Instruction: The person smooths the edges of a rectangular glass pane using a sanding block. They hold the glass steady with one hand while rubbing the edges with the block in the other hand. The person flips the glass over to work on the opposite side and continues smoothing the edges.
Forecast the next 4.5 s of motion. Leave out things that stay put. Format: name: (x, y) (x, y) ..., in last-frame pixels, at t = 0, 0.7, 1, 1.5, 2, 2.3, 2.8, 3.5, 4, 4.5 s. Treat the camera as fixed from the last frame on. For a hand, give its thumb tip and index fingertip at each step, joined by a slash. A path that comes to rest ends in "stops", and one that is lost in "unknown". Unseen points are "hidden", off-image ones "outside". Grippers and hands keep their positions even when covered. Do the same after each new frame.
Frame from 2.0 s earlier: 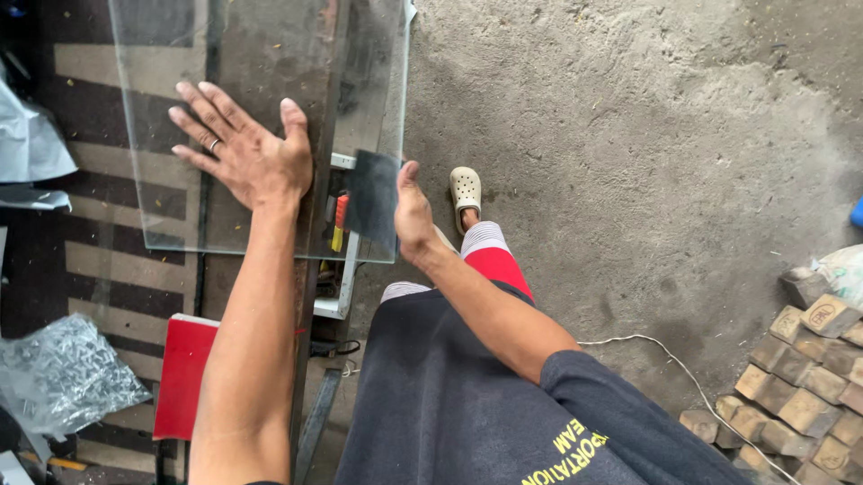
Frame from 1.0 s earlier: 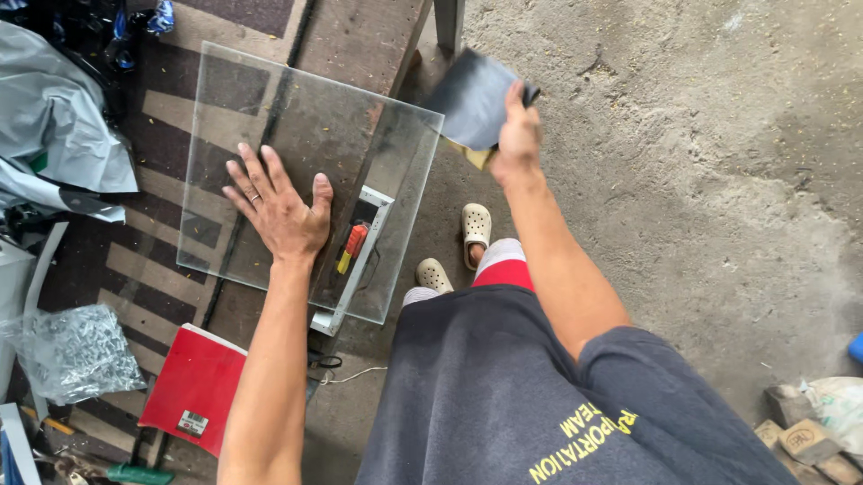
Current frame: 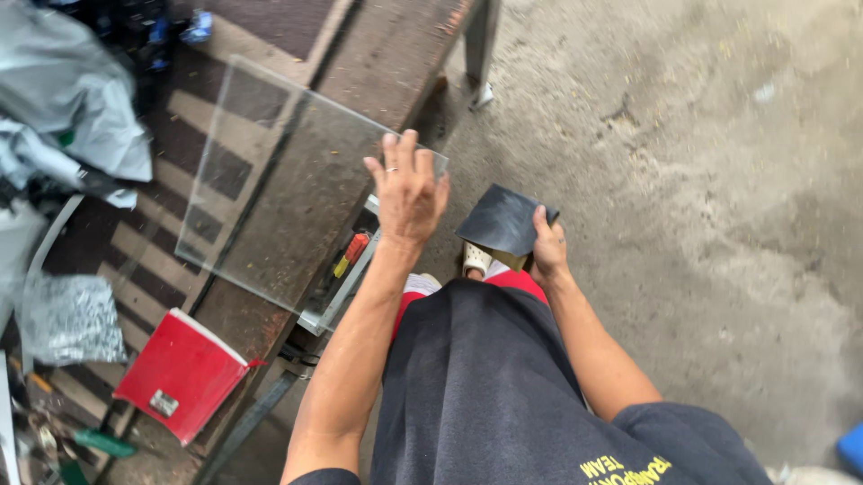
rectangular clear glass pane: (307, 195) (290, 211) (306, 205) (287, 239) (283, 251) (276, 236) (291, 222) (300, 197) (308, 182) (313, 180)
folded dark gray sandpaper: (502, 224) (438, 228) (436, 227) (416, 246) (407, 260) (406, 265) (392, 263) (443, 191) (443, 158) (435, 147)
left hand: (443, 175)/(425, 152) (340, 335)/(323, 324) (346, 322)/(337, 308) (296, 343)/(274, 338) (205, 206)/(184, 192) (238, 116)/(223, 84) (252, 98)/(245, 71) (327, 164)/(273, 126) (328, 160)/(279, 122) (331, 160)/(281, 119)
right hand: (542, 206)/(521, 208) (471, 200)/(447, 199) (460, 197)/(440, 195) (427, 222)/(428, 213) (416, 250)/(418, 236) (416, 255)/(419, 240) (405, 254)/(414, 233) (444, 215)/(468, 177) (415, 209)/(454, 162) (424, 194)/(445, 159)

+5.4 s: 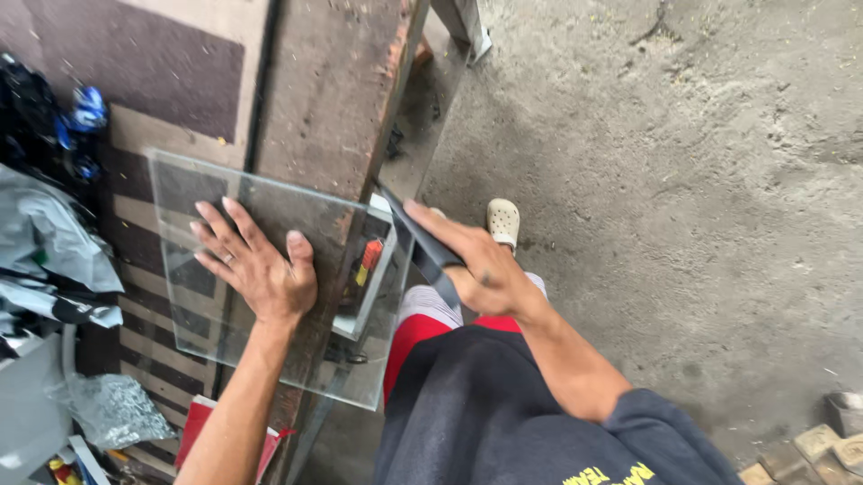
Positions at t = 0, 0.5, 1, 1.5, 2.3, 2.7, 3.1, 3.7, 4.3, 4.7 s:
rectangular clear glass pane: (280, 280) (278, 260) (279, 267) (282, 271) (283, 274) (281, 264) (282, 272) (284, 270) (275, 286) (266, 296)
folded dark gray sandpaper: (422, 247) (409, 233) (408, 247) (444, 246) (422, 258) (433, 216) (445, 241) (424, 196) (423, 269) (459, 276)
left hand: (294, 228)/(223, 196) (305, 236)/(238, 196) (313, 244)/(248, 201) (304, 241)/(240, 199) (303, 239)/(235, 196) (305, 238)/(239, 194) (302, 239)/(232, 195) (305, 238)/(237, 194) (307, 239)/(236, 196) (303, 244)/(229, 205)
right hand: (457, 275)/(414, 210) (449, 291)/(424, 222) (447, 299)/(423, 229) (464, 279)/(444, 218) (417, 301)/(434, 254) (421, 285)/(437, 221) (463, 293)/(483, 240) (418, 278)/(435, 258) (452, 310)/(428, 264) (469, 322)/(463, 303)

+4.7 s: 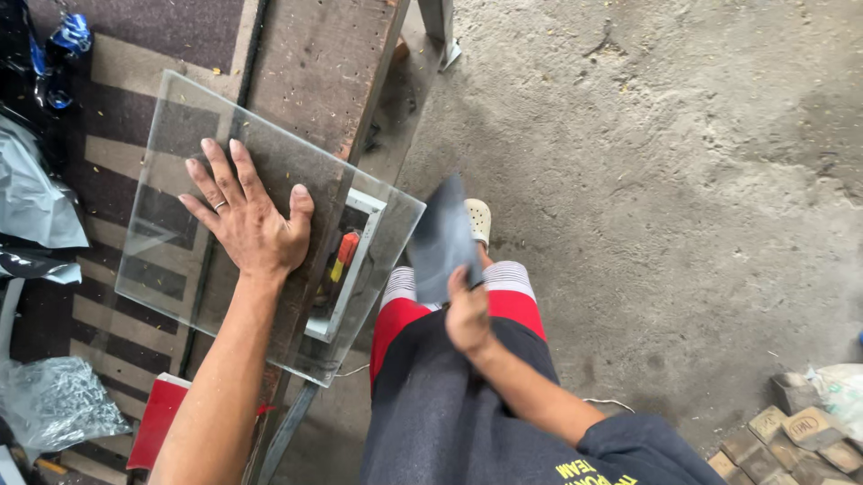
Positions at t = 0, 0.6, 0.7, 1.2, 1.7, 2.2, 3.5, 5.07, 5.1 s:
rectangular clear glass pane: (263, 229) (266, 254) (253, 239) (238, 197) (236, 191) (226, 199) (153, 244) outside outside
folded dark gray sandpaper: (445, 240) (478, 242) (466, 282) (455, 221) (443, 239) (436, 242) (442, 179) (353, 222) (351, 223)
left hand: (301, 190)/(232, 145) (315, 254)/(261, 191) (319, 262)/(268, 194) (302, 188)/(240, 129) (302, 183)/(243, 124) (294, 192)/(232, 135) (286, 296)/(278, 293) outside outside
right hand: (454, 285)/(449, 267) (491, 268)/(483, 250) (476, 317)/(478, 293) (454, 280)/(465, 263) (412, 272)/(456, 241) (438, 266)/(454, 234) (483, 166)/(464, 155) unknown

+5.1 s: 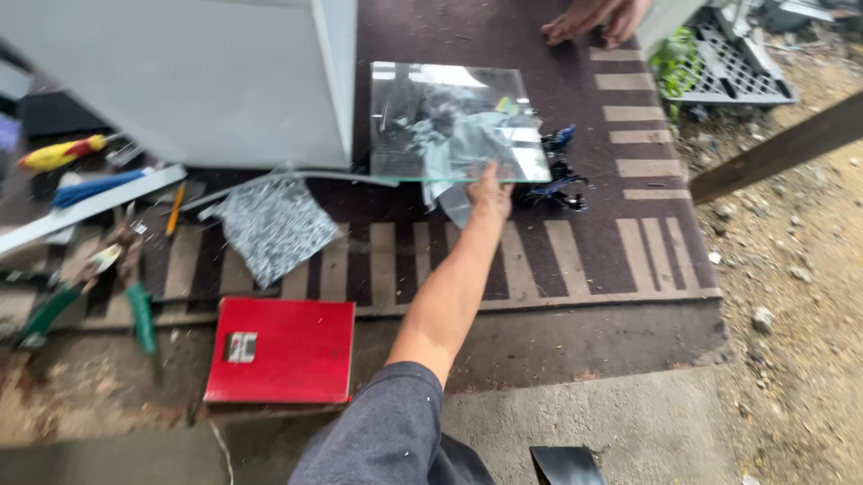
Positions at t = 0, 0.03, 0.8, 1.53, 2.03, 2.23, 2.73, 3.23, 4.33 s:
rectangular clear glass pane: (456, 121) (459, 122) (563, 156) stops
folded dark gray sandpaper: (571, 473) (571, 472) (246, 276) stops
left hand: (498, 154)/(484, 150) (500, 156)/(491, 155) (119, 430)/(133, 399) outside outside outside outside outside outside

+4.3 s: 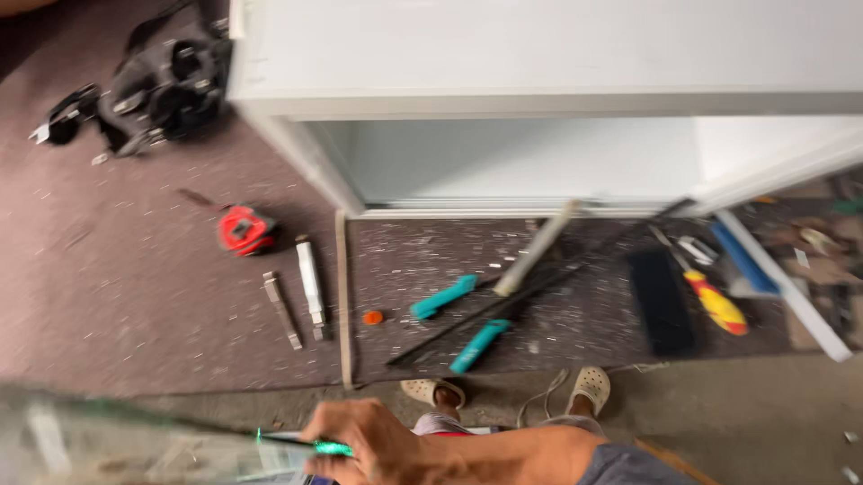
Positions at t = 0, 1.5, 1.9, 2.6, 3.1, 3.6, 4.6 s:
folded dark gray sandpaper: (674, 90) (674, 90) (674, 90) (674, 90) (754, 96) (748, 132) outside
rectangular clear glass pane: (162, 442) outside (817, 71) (666, 42) (636, 51) (693, 18) (693, 18)
left hand: (86, 448)/(131, 454) (829, 136)/(806, 160) (815, 38)/(790, 65) (643, 26)/(626, 41) (761, 77)/(747, 80) (781, 122)/(762, 138) (741, 12)/(718, 4)
right hand: (309, 463)/(311, 446) outside outside (715, 55)/(716, 60) (711, 40)/(698, 57) outside (822, 11)/outside

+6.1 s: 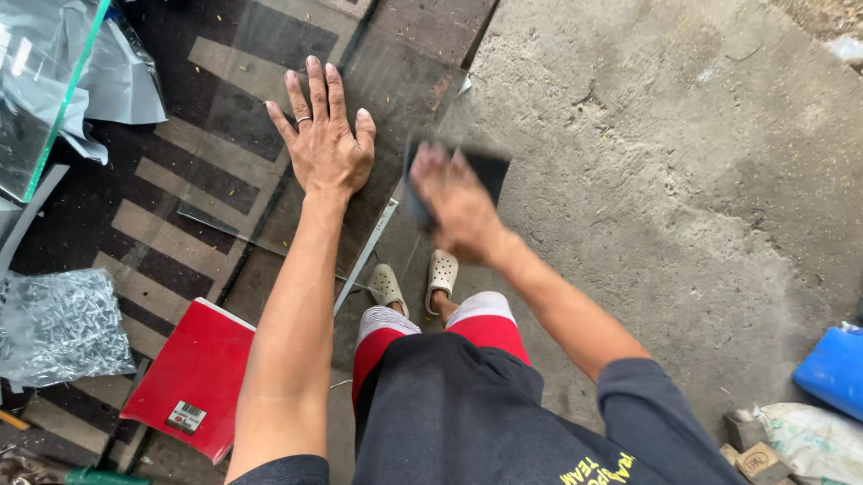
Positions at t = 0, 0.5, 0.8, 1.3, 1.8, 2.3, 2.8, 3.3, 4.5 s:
folded dark gray sandpaper: (456, 185) (444, 221) (455, 187) (460, 159) (463, 148) (474, 92) (428, 263) (421, 271) (420, 265)
right hand: (424, 245)/(414, 187) (417, 225)/(419, 172) (416, 220)/(424, 154) (424, 187)/(430, 126) (424, 183)/(440, 126) (430, 142)/(446, 84) (400, 292)/(396, 233) (378, 322)/(385, 262) (403, 317)/(428, 267)

